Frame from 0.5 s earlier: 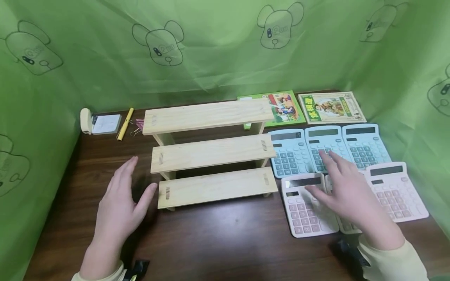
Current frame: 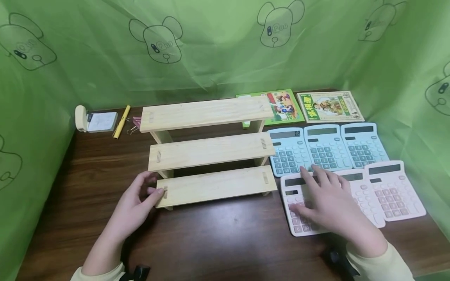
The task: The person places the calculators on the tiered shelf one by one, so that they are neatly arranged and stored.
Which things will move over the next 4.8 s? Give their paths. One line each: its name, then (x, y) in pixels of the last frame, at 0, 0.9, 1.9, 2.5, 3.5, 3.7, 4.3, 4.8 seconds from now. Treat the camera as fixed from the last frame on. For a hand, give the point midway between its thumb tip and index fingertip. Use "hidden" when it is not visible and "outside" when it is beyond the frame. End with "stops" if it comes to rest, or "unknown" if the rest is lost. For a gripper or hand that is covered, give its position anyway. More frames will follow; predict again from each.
pink calculator: (308, 203) (301, 208) (314, 184) (284, 147) (275, 128) (274, 127) (267, 124) (260, 118)
right hand: (296, 188) (281, 195) (293, 168) (267, 132) (254, 120) (253, 120) (247, 125) (240, 121)

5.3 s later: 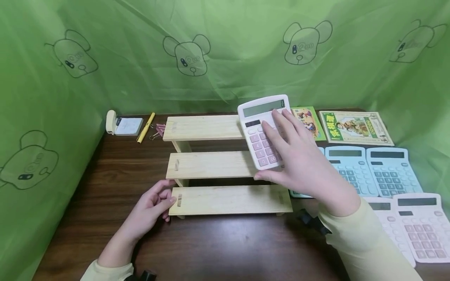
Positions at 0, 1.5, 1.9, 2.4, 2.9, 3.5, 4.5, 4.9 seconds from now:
pink calculator: (269, 131) (244, 122) (235, 120) (226, 118) (214, 116) (208, 116) (204, 117) (204, 117)
right hand: (259, 150) (253, 145) (245, 144) (238, 142) (226, 139) (217, 140) (237, 148) (263, 152)

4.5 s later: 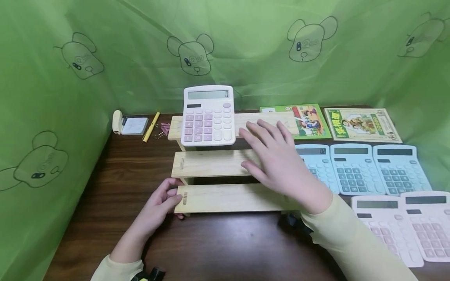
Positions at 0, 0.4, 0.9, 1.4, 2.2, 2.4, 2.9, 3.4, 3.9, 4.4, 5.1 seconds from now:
blue calculator: (314, 169) (314, 169) (314, 169) (314, 169) (316, 168) (317, 168) (315, 169) (314, 170) (311, 164) (310, 164) (324, 136)
right hand: (241, 147) (267, 150) (302, 145) (301, 161) (287, 171) (289, 171) (293, 174) (292, 173) (295, 165) (294, 165) (309, 132)

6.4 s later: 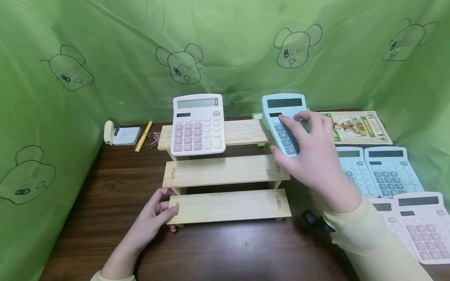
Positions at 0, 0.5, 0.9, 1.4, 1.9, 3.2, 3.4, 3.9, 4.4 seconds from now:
blue calculator: (290, 129) (285, 130) (279, 127) (274, 125) (268, 122) (250, 122) stops
right hand: (278, 134) (270, 140) (262, 144) (261, 145) (260, 143) (261, 143) (261, 143) (261, 143) (267, 142)

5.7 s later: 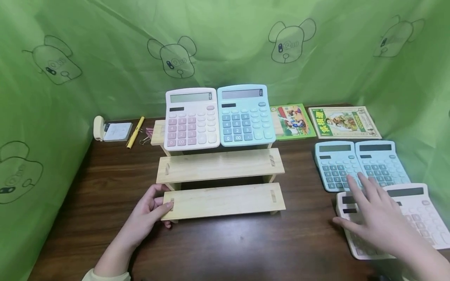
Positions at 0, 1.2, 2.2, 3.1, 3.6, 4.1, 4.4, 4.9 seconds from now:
pink calculator: (370, 224) (363, 233) (334, 199) (301, 176) (297, 174) (289, 173) (287, 171) (277, 175)
right hand: (343, 199) (333, 214) (314, 185) (282, 175) (277, 174) (272, 175) (269, 174) (257, 183)

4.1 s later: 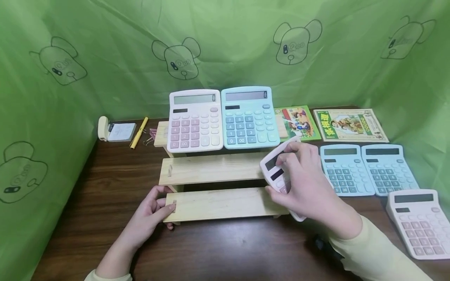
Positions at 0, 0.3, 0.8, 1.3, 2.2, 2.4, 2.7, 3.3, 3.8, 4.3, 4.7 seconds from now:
pink calculator: (294, 178) (292, 178) (280, 181) (272, 182) (254, 177) (254, 177) (248, 175) (235, 173) (225, 171) (213, 170) (205, 170)
right hand: (276, 178) (272, 178) (260, 187) (255, 199) (256, 192) (255, 192) (254, 193) (243, 192) (235, 191) (227, 188) (219, 189)

